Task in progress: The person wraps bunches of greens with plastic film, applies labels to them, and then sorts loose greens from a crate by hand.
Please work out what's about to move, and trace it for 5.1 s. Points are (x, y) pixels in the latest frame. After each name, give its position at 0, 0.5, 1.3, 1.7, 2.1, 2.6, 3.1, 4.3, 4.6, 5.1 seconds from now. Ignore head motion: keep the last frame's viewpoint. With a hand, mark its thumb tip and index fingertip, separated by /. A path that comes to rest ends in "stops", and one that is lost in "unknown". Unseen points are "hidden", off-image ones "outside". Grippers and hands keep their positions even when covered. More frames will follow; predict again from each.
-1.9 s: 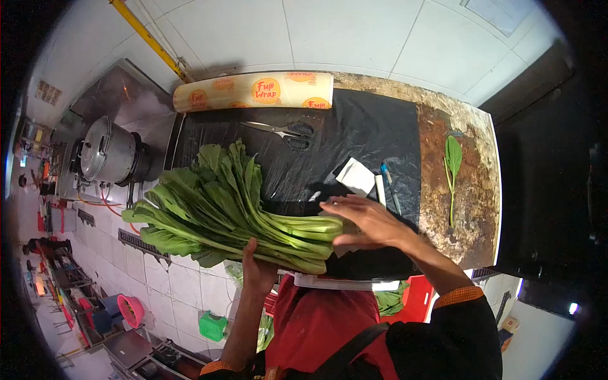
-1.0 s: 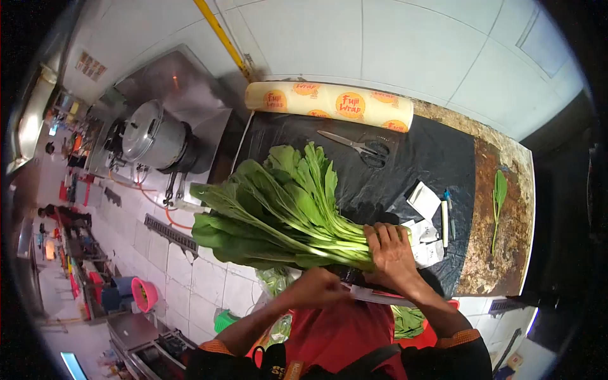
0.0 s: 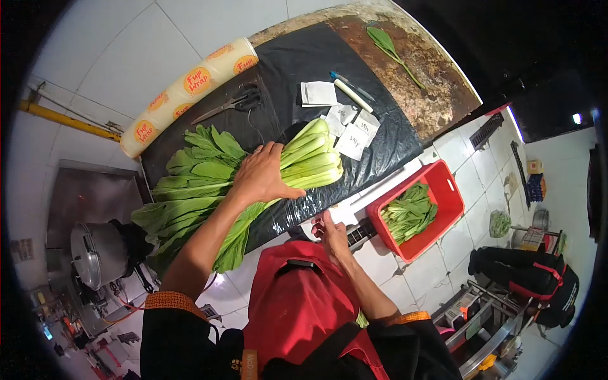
bunch of leafy greens: (233, 188) (226, 191) (210, 183) (210, 184) (211, 184) (204, 178) (214, 176) (210, 168) (198, 173) (204, 179)
left hand: (296, 192)/(279, 147) (294, 186)/(278, 143) (247, 154)/(245, 159) (246, 158)/(231, 164) (211, 152)/(204, 156) (183, 149)/(185, 145) (213, 136)/(211, 141) (255, 109)/(245, 80) (250, 179)/(224, 140) (247, 171)/(220, 147)
right hand: (321, 214)/(312, 220) (324, 222)/(312, 233) (233, 169)/(243, 123) (271, 162)/(250, 143) (278, 170)/(256, 146) (276, 171)/(254, 144) (272, 168)/(243, 144) (271, 171)/(244, 149) (269, 155)/(236, 147) (185, 152)/(198, 150)

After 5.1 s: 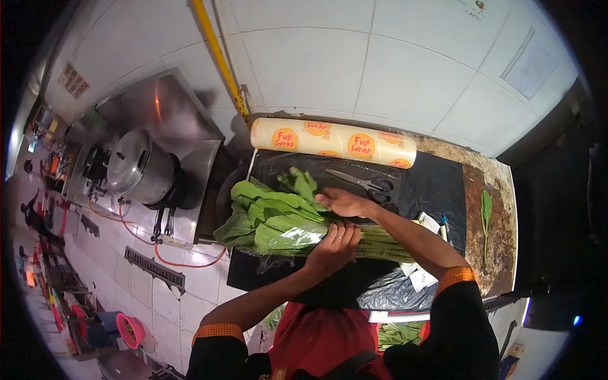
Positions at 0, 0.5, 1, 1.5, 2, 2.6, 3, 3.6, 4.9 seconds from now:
bunch of leafy greens: (313, 230) (331, 214) (322, 210) (324, 211) (324, 217) (318, 221) (329, 212) (331, 208) (331, 200)
left hand: (350, 252)/(352, 226) (361, 241)/(352, 211) (311, 235)/(292, 210) (282, 114)/(284, 117) (331, 247)/(337, 203) (328, 245)/(316, 203) (294, 177)/(278, 177) (316, 233)/(334, 191) (320, 223)/(328, 182)
right hand: (314, 196)/(317, 197) (369, 261)/(361, 197) (366, 240)/(361, 203) (365, 242)/(359, 205) (362, 240)/(361, 212) (345, 238)/(344, 209) (347, 231)/(345, 202) (377, 222)/(365, 195) (371, 207)/(372, 191)

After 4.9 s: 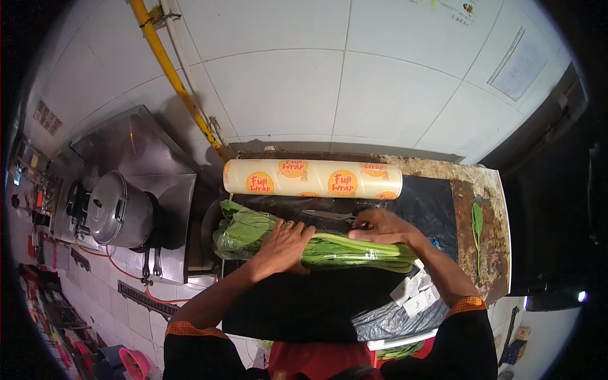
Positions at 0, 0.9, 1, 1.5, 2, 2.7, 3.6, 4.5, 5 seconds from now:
bunch of leafy greens: (315, 247) (315, 245) (315, 245) (312, 243) (311, 238) (322, 236) (318, 238) (318, 227) (321, 220)
black-handled scissors: (344, 217) (402, 211) (445, 209) stops
left hand: (306, 272)/(310, 228) (306, 271)/(309, 228) (306, 271)/(310, 227) (289, 266)/(293, 222) (263, 259)/(262, 232) (324, 260)/(325, 218) (342, 254)/(338, 226) (340, 248)/(337, 216) (347, 234)/(342, 202)
right hand: (357, 252)/(358, 231) (401, 215)/(404, 207) (354, 260)/(353, 218) (356, 248)/(349, 231) (355, 250)/(349, 222) (384, 207)/(382, 215) (338, 198)/(326, 157) (337, 191)/(329, 150) (338, 185)/(329, 146)

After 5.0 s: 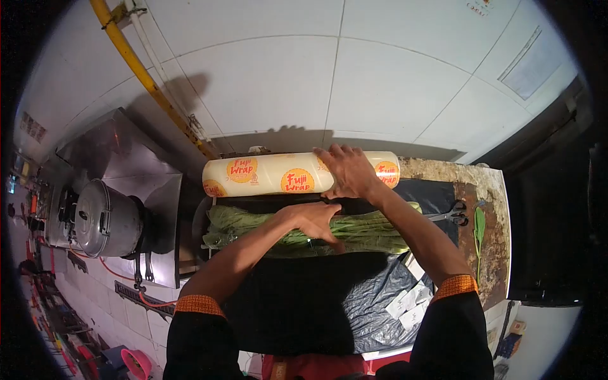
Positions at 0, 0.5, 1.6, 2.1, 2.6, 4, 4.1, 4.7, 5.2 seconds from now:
bunch of leafy greens: (312, 233) (308, 222) (298, 320) (291, 314) (292, 337) (322, 329) (324, 328) (330, 329) (304, 330)
roll of Fuji Wrap plastic film: (301, 174) (301, 170) (304, 242) (298, 216) (299, 256) (301, 258) (300, 252) stops
white paper label: hidden hidden hidden hidden hidden (427, 304) (427, 304) (421, 293) (309, 314)
left hand: (340, 250)/(335, 211) (326, 244)/(327, 207) (326, 338)/(332, 315) (322, 327)/(332, 307) (318, 355)/(325, 331) (321, 355)/(316, 320) (321, 347)/(314, 317) (324, 349)/(319, 320) (319, 338)/(310, 312)
right hand: (330, 194)/(320, 150) (325, 183)/(311, 148) (330, 285)/(323, 244) (328, 264)/(318, 218) (327, 301)/(317, 262) (314, 300)/(316, 270) (350, 303)/(357, 283) (426, 298)/(435, 284) (317, 320)/(316, 315)

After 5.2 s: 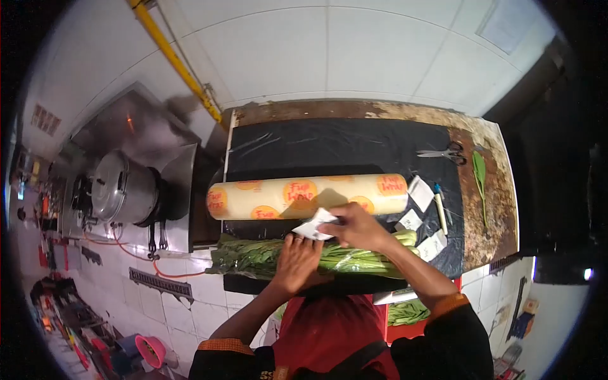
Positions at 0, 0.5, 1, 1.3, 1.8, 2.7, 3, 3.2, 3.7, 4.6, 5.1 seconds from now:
bunch of leafy greens: (313, 258) (311, 261) (314, 266) (313, 267) (316, 263) (311, 253) (314, 250) (309, 243) (311, 221) (321, 213) (322, 212)
roll of Fuji Wrap plastic film: (307, 197) (307, 197) (307, 197) (307, 197) (307, 197) (306, 185) (306, 180) (305, 178) (302, 166) (308, 151) (309, 149)
white paper label: (315, 225) (295, 211) (306, 227) (304, 229) (308, 225) (307, 220) (307, 222) hidden hidden (310, 220) hidden
left hand: (328, 270)/(318, 236) (330, 278)/(316, 245) (321, 272)/(318, 255) (321, 273)/(319, 255) (327, 277)/(319, 239) (334, 263)/(327, 228) (324, 270)/(325, 238) (334, 252)/(340, 213) (335, 237)/(330, 217) (329, 222)/(335, 202) (338, 224)/(346, 186)
right hand: (324, 227)/(322, 227) (300, 215)/(304, 208) (318, 234)/(307, 222) (317, 228)/(308, 223) (325, 225)/(323, 222) (321, 202)/(302, 165) (318, 199)/(306, 160) (315, 192)/(306, 150) (304, 183)/(302, 138) (308, 163)/(303, 121) (430, 133)/(425, 121)

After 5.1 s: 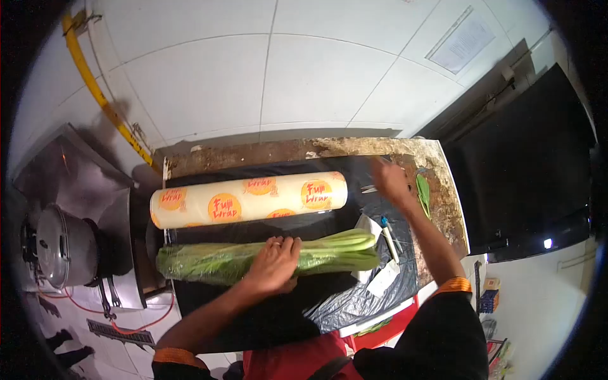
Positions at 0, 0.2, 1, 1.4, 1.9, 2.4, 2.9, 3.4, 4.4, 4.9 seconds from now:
bunch of leafy greens: (271, 260) (272, 260) (274, 257) (273, 255) (268, 264) (264, 271) (262, 273) (262, 273) (253, 271) (259, 268)
black-handled scissors: (378, 187) (388, 184) (397, 196) (370, 198) (348, 205) (324, 219) (301, 229) (202, 240) (220, 194) hidden
left hand: (292, 280)/(295, 242) (298, 271)/(296, 238) (299, 264)/(296, 236) (296, 261)/(296, 232) (282, 271)/(280, 238) (286, 272)/(271, 246) (178, 232)/(168, 231) (171, 243)/(173, 247) (164, 237)/(168, 242) (158, 238)/(165, 243)
right hand: (376, 172)/(371, 159) (400, 189)/(392, 180) (411, 207)/(399, 193) (387, 210)/(372, 198) (359, 217)/(344, 203) (345, 235)/(325, 217) (329, 240)/(307, 227) (217, 252)/(206, 235) (178, 296)/(149, 268) (179, 297)/(163, 285)

